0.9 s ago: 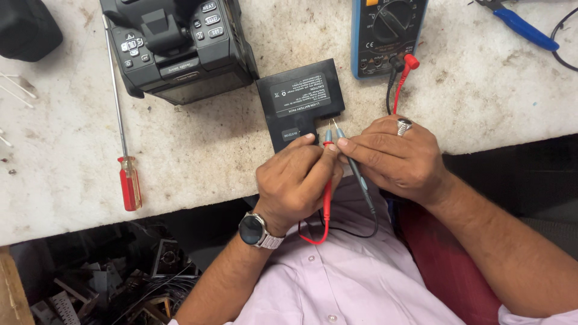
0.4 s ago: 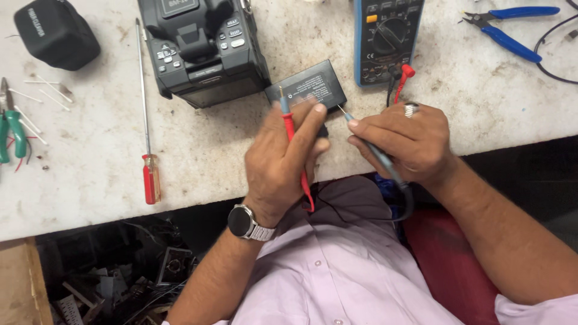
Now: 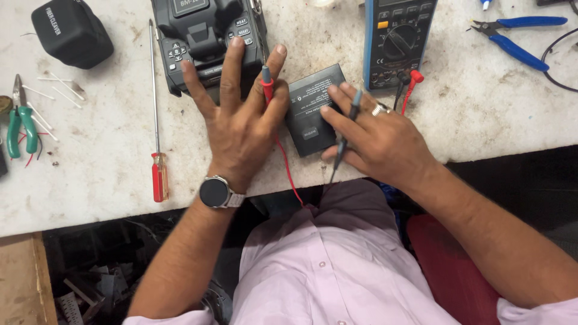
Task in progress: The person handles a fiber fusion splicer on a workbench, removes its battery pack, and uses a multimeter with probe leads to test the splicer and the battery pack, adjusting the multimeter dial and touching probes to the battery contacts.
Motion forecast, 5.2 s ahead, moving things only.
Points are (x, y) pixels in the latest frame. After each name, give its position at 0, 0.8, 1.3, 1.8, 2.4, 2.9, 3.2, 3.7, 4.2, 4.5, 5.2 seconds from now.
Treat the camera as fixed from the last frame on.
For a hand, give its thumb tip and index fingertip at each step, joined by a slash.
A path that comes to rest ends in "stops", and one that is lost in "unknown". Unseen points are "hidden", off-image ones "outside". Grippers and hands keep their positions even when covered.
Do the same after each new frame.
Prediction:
black battery pack: (314, 107) (283, 84) (278, 78) stops
red multimeter probe: (270, 101) (232, 104) (274, 100) (272, 88) (314, 152) (400, 90) (377, 83) (354, 85) (345, 83) (321, 77) (312, 72)
black multimeter probe: (348, 126) (342, 95) (361, 100) (356, 89) (323, 142) (252, 109) (238, 95) (252, 92) (255, 91) (258, 92) (287, 93)
black fiber fusion splicer: (210, 43) (187, 13) (192, 50) stops
left hand: (278, 93)/(278, 95) (268, 96)/(260, 77) (294, 91)/(289, 75) (293, 88)/(286, 84) (334, 160)/(321, 104) (275, 104)/(269, 83) (256, 91)/(259, 83) (268, 88)/(271, 90) (270, 88)/(272, 91) (275, 88)/(274, 87) (306, 96)/(294, 85)
right hand: (322, 150)/(326, 109) (332, 98)/(311, 69) (337, 99)/(335, 80) (334, 97)/(333, 89) (314, 130)/(321, 112) (363, 90)/(377, 74) (345, 91)/(347, 80) (320, 95)/(326, 86) (309, 93)/(319, 87) (302, 94)/(305, 78) (301, 89)/(302, 82)

